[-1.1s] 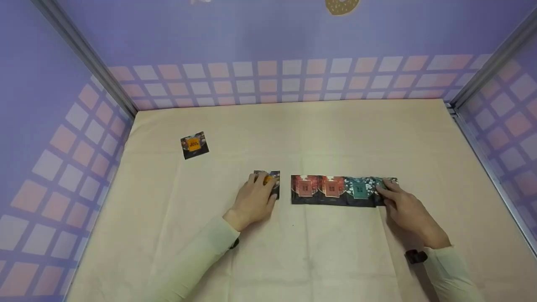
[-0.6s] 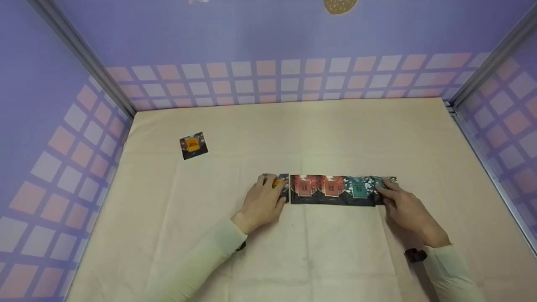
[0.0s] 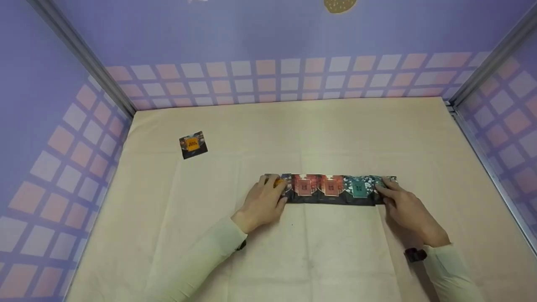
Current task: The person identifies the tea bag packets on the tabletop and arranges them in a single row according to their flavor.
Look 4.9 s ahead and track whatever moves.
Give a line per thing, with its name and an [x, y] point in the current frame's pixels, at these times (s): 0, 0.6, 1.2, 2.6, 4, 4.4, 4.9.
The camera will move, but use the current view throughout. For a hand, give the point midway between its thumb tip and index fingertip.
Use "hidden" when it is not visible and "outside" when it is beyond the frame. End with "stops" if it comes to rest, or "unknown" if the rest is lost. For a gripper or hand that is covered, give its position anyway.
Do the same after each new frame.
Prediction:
left hand: [284, 186] [269, 174] [251, 166] [223, 155] [198, 141] [200, 143] [202, 147]

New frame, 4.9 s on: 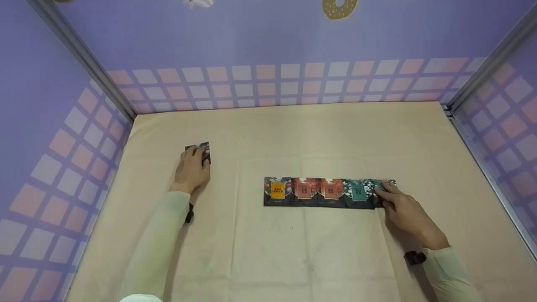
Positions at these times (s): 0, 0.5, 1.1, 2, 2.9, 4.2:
black tea packet with orange label: [198, 155] [203, 162] [212, 170] [228, 181] [242, 188] [251, 192]
left hand: [202, 151] [208, 158] [217, 167] [233, 178] [247, 184] [256, 189]

